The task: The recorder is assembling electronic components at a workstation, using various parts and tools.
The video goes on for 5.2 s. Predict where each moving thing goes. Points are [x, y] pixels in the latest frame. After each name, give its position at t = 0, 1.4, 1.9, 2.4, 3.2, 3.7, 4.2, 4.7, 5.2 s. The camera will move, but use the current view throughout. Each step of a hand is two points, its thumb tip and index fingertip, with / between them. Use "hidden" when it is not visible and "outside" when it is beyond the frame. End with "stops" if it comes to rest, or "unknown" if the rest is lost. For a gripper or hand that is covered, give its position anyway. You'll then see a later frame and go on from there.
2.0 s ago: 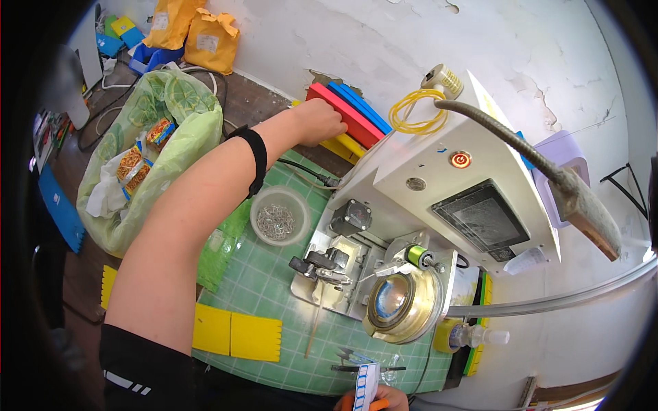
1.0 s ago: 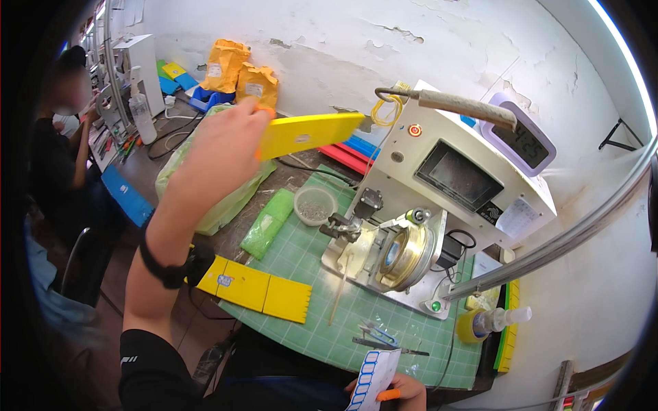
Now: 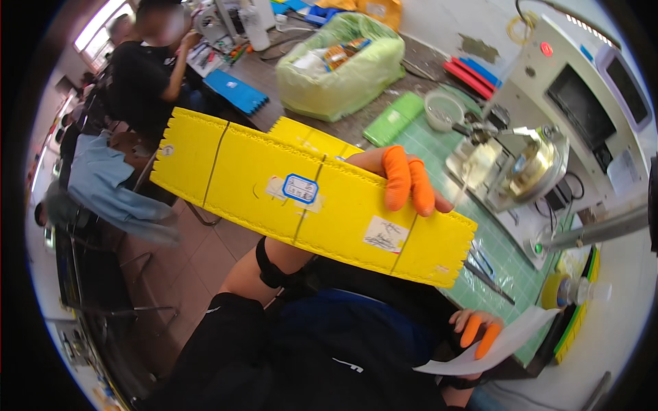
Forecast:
long yellow holder with notched ends: [306, 197] [371, 260] [451, 257] [487, 262] [428, 258] [416, 242] [429, 248] [439, 268] [445, 259]
sheet of blue-bordered labels: [496, 347] [486, 331] [494, 304] [491, 305] [463, 299] [470, 305] [468, 312] [458, 313] [435, 307]
small blue-bordered label: hidden hidden [445, 333] [446, 338] [429, 333] [424, 338] [424, 344] [418, 344] [411, 343]
small blue-bordered label: hidden hidden [432, 337] [435, 342] [422, 339] [414, 342] [415, 349] [419, 343] [423, 337]
left hand: [364, 170]/[387, 204] [452, 268]/[458, 266] [318, 157]/[349, 152] [353, 204]/[358, 153] [266, 155]/[281, 141] [298, 158]/[308, 138] [316, 192]/[328, 164] [339, 264]/[348, 212] [330, 230]/[335, 196]
right hand: [501, 333]/[476, 345] [489, 344]/[471, 330] [500, 324]/[507, 294] [495, 326]/[502, 295] [468, 323]/[468, 308] [470, 330]/[485, 296] [467, 334]/[481, 296] [458, 342]/[461, 324] [436, 334]/[430, 322]

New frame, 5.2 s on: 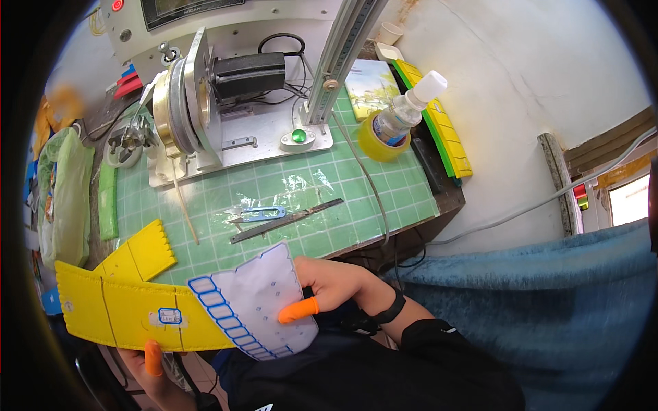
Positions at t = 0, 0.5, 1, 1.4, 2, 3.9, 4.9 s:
long yellow holder with notched ends: [159, 313] [156, 310] [156, 288] [231, 264] [470, 93] [371, 140] [371, 140]
sheet of blue-bordered labels: [259, 303] [256, 269] [276, 252] [445, 208] [500, 158] [253, 223] [286, 232]
small blue-bordered label: [280, 350] [271, 322] [287, 317] [383, 245] [466, 167] hidden [221, 287]
small blue-bordered label: [284, 333] [275, 328] [289, 324] [380, 252] [458, 175] hidden hidden
left hand: [145, 342]/[127, 313] [150, 337]/[134, 311] [147, 343]/[148, 316] [143, 343]/[143, 315] [146, 329]/[149, 306] [221, 325]/[198, 291] [227, 312]/[204, 299]
right hand: [287, 323]/[276, 314] [276, 299]/[266, 282] [292, 293]/[282, 264] [434, 257]/[456, 193] [491, 160]/[497, 153] [276, 289]/[268, 244] [250, 319]/[236, 294]

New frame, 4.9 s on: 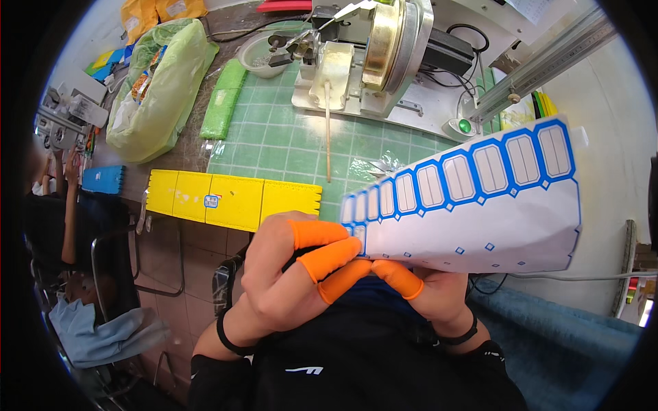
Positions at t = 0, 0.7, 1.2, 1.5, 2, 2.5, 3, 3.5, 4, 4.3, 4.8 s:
sheet of blue-bordered labels: [463, 211] [466, 209] [456, 192] [442, 190] [438, 190] [432, 189] [430, 186] [426, 186] [425, 187] [413, 192] [523, 143]
small blue-bordered label: [360, 236] [352, 263] [199, 220] [203, 212] [208, 203] [209, 204] [210, 201] [210, 201] [212, 201] hidden hidden
small blue-bordered label: hidden hidden [380, 270] [371, 268] [375, 265] [370, 263] [368, 260] [364, 258] [360, 258] [359, 269] hidden
left hand: [354, 263]/[353, 243] [343, 281]/[338, 264] [203, 227]/[191, 214] [202, 213]/[195, 211] [212, 206]/[202, 197] [202, 205]/[195, 197] [201, 202]/[193, 194] [207, 203]/[196, 193] [218, 217]/[207, 194] [227, 230]/[216, 192] [225, 251]/[219, 192]
right hand: [374, 279]/[376, 249] [385, 294]/[386, 256] [421, 279]/[431, 237] [411, 269]/[419, 249] [416, 264]/[424, 244] [411, 262]/[419, 237] [407, 263]/[417, 228] [405, 254]/[414, 229] [400, 262]/[405, 234] [399, 254]/[405, 218] [498, 251]/[540, 195]

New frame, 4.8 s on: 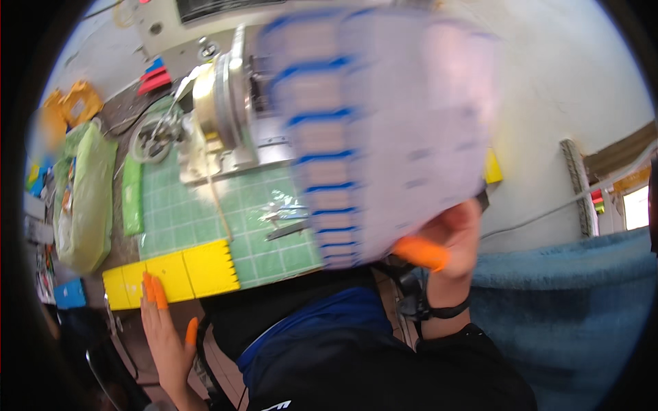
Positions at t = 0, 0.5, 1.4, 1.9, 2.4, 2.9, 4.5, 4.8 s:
sheet of blue-bordered labels: [380, 134] [569, 69] [391, 101] [232, 210] [307, 179] [368, 145] [335, 174] [334, 177]
small blue-bordered label: hidden hidden hidden [279, 300] [267, 269] [260, 266] [202, 312] [201, 298]
right hand: [396, 250]/[422, 176] [568, 110]/[579, 99] [421, 198]/[512, 78] [378, 277]/[326, 146] [302, 289]/[303, 213] [306, 329]/[272, 217] [332, 266]/[337, 181] [342, 258]/[348, 159]

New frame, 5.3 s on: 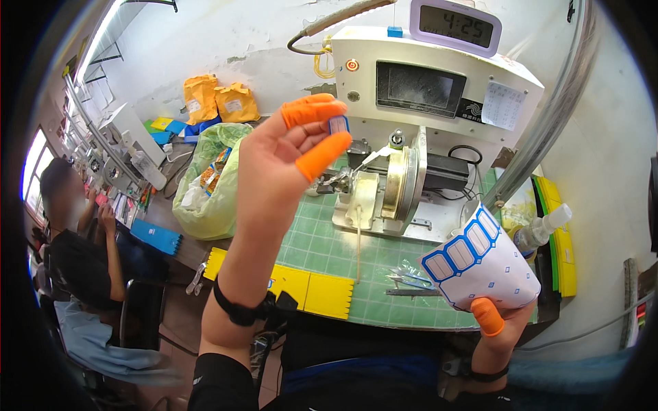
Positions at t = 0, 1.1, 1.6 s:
small blue-bordered label: [338, 126] [333, 105] [335, 101]
left hand: [342, 142]/[331, 105] [330, 106]/[323, 96] [340, 111]/[313, 100]
right hand: [467, 311]/[497, 252] [468, 297]/[486, 259] [459, 304]/[483, 253]

